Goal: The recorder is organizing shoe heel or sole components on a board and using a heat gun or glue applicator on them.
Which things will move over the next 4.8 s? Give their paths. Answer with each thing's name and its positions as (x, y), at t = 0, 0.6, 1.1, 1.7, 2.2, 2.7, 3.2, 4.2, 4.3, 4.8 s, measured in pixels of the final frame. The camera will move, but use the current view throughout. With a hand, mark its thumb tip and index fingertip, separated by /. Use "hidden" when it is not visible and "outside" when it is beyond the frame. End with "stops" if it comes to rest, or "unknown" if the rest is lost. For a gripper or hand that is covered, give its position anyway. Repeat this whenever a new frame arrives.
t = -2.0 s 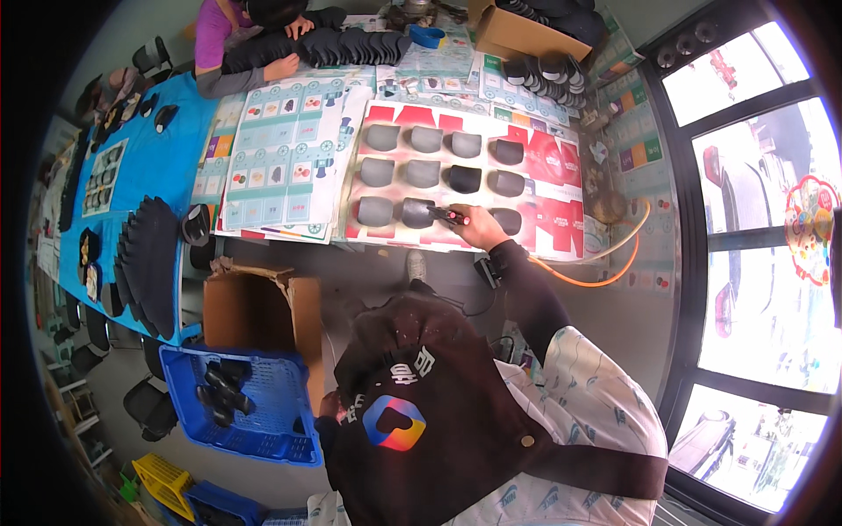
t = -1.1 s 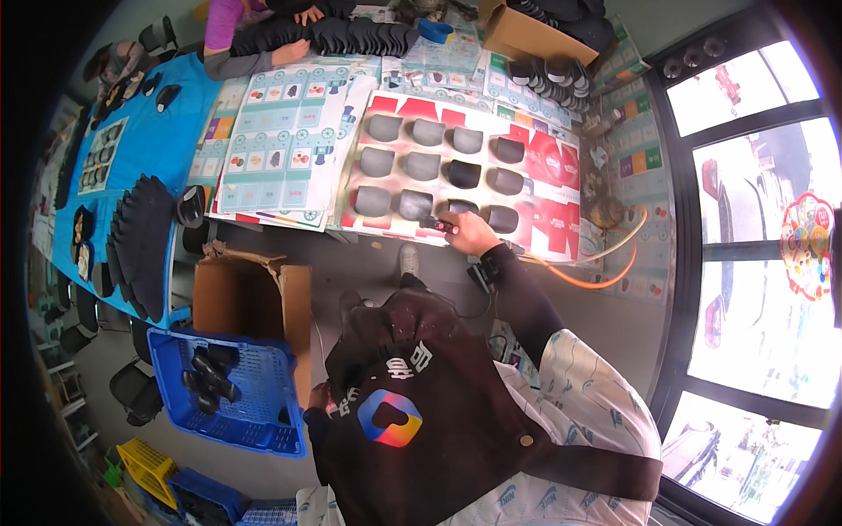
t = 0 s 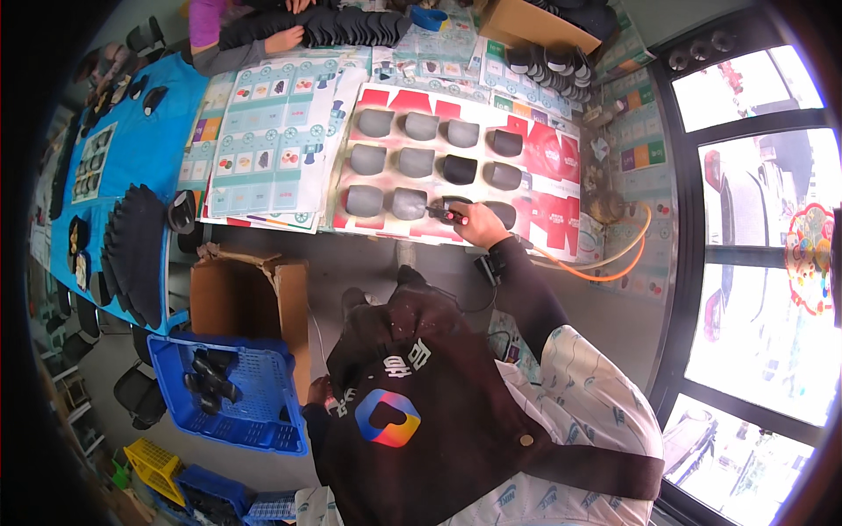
black spray gun with hoses: (443, 214) (428, 176) (420, 171) (436, 173) (440, 178) (441, 179) (486, 210) (490, 219) (485, 218) (485, 224)
left hand: (326, 373)/(331, 377) (331, 372)/(330, 366) (333, 357)/(340, 358) (339, 353)/(342, 354) (350, 356)/(353, 358) (345, 365)/(351, 368) (352, 372)/(356, 372) (367, 377)/(372, 376) (369, 375)/(373, 374) (377, 381)/(382, 380)
right hand: (458, 222)/(451, 214) (440, 181)/(430, 175) (436, 173)/(429, 174) (450, 182)/(439, 174) (456, 189)/(442, 178) (457, 193)/(452, 187) (492, 220)/(491, 213) (494, 221)/(493, 216) (487, 224)/(485, 217) (489, 226)/(486, 223)

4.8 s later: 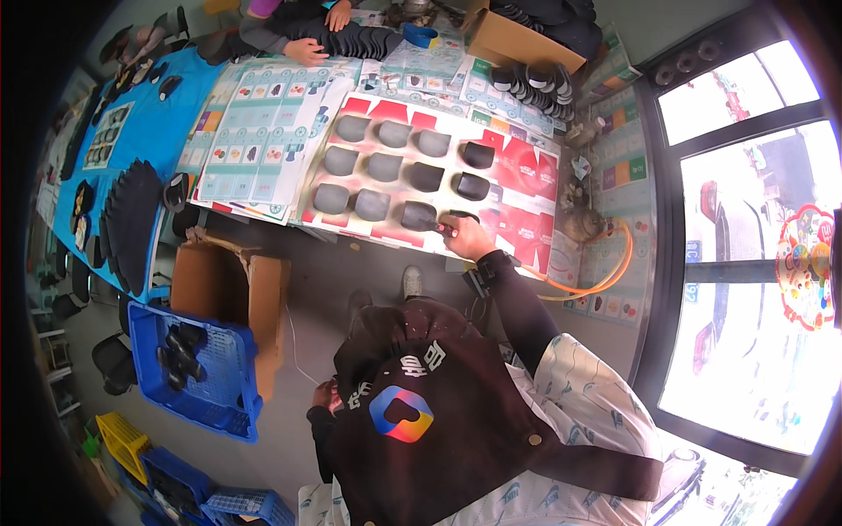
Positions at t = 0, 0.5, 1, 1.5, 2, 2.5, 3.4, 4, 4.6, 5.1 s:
black spray gun with hoses: (442, 229) (439, 228) (447, 227) (451, 223) (447, 224) (439, 235) (451, 231) (432, 195) (438, 190) (445, 194)
right hand: (446, 231)/(444, 227) (445, 232)/(442, 227) (452, 233)/(446, 224) (453, 228)/(450, 219) (454, 232)/(450, 223) (447, 242)/(441, 231) (458, 235)/(455, 231) (447, 199)/(433, 193) (454, 196)/(443, 193) (459, 202)/(449, 191)

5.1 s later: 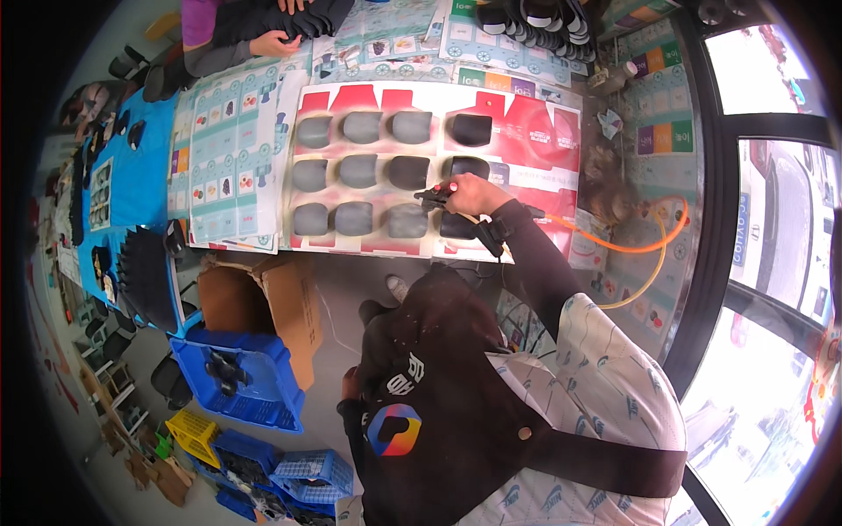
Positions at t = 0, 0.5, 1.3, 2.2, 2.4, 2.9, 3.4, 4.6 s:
black spray gun with hoses: (434, 196) (462, 200) (438, 182) (438, 173) (420, 182) (422, 186) (435, 187) (416, 137)
left hand: (368, 376)/(367, 367) (363, 376)/(361, 368) (352, 368)/(353, 362) (363, 362)/(366, 362) (367, 372)/(368, 372) (370, 377)/(376, 375) (366, 368)/(372, 369) (361, 370)/(364, 366)
right hand: (451, 206)/(440, 188) (474, 223)/(469, 205) (439, 188)/(436, 182) (448, 179)/(448, 173) (432, 190)/(427, 183) (434, 195)/(433, 188) (447, 194)/(444, 187) (429, 150)/(429, 144)

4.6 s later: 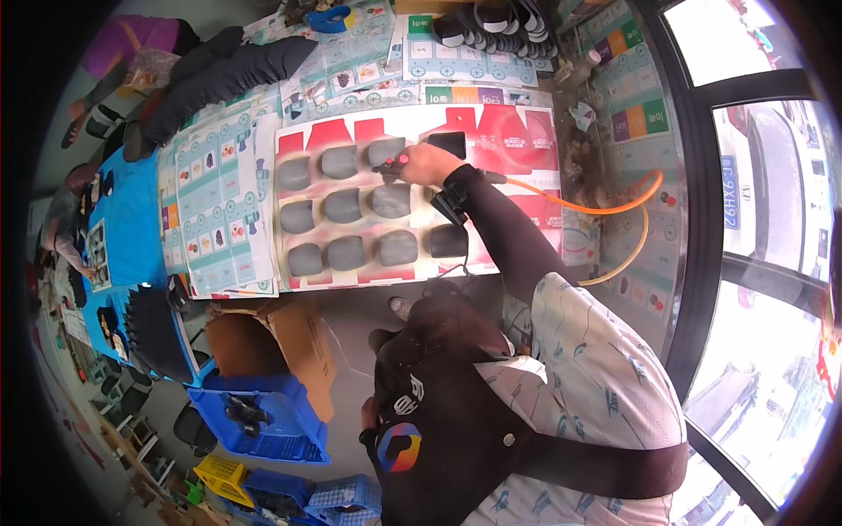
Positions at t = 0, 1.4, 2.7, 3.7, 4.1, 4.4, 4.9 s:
black spray gun with hoses: (391, 167) (464, 194) (485, 256) (481, 264) (479, 273) (486, 270) (471, 271)
left hand: (378, 397)/(381, 392) (385, 391)/(385, 386) (389, 397)/(390, 394) (399, 401)/(403, 396) (390, 405)/(392, 406) (392, 399)/(392, 396) (393, 398)/(397, 398)
right hand: (406, 177)/(405, 171) (470, 217)/(466, 207) (491, 259)/(488, 254) (491, 270)/(486, 261) (497, 281)/(492, 269) (503, 277)/(495, 266) (486, 279)/(479, 269)

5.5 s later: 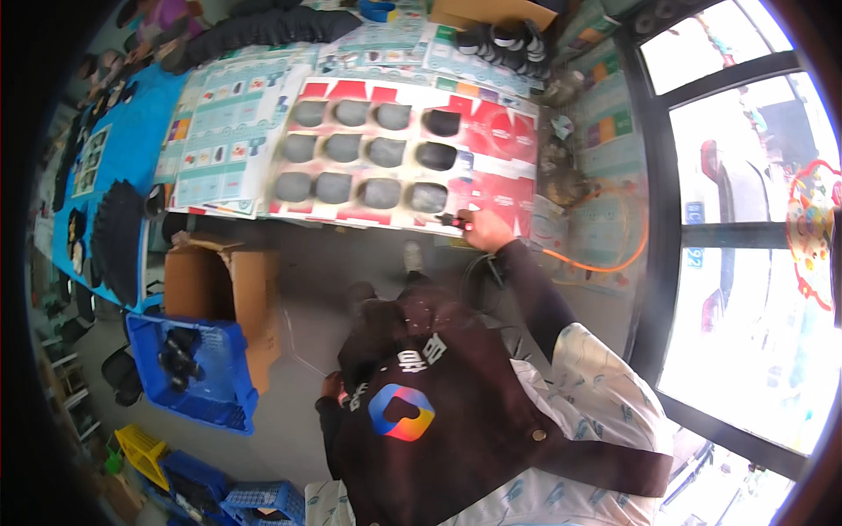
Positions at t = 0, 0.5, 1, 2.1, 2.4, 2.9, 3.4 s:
black spray gun with hoses: (453, 221) (494, 190) (488, 176) (456, 168) (460, 166) (473, 169) (479, 177)
left hand: (349, 374)/(349, 374) (363, 357)/(362, 358) (351, 364)/(355, 365) (355, 349)/(357, 350) stops
right hand: (467, 224)/(465, 217) (508, 207)/(497, 197) (486, 177)/(481, 182) (473, 172)/(468, 174) (476, 172)/(471, 174) (487, 176)/(485, 179) (494, 186)/(490, 188)

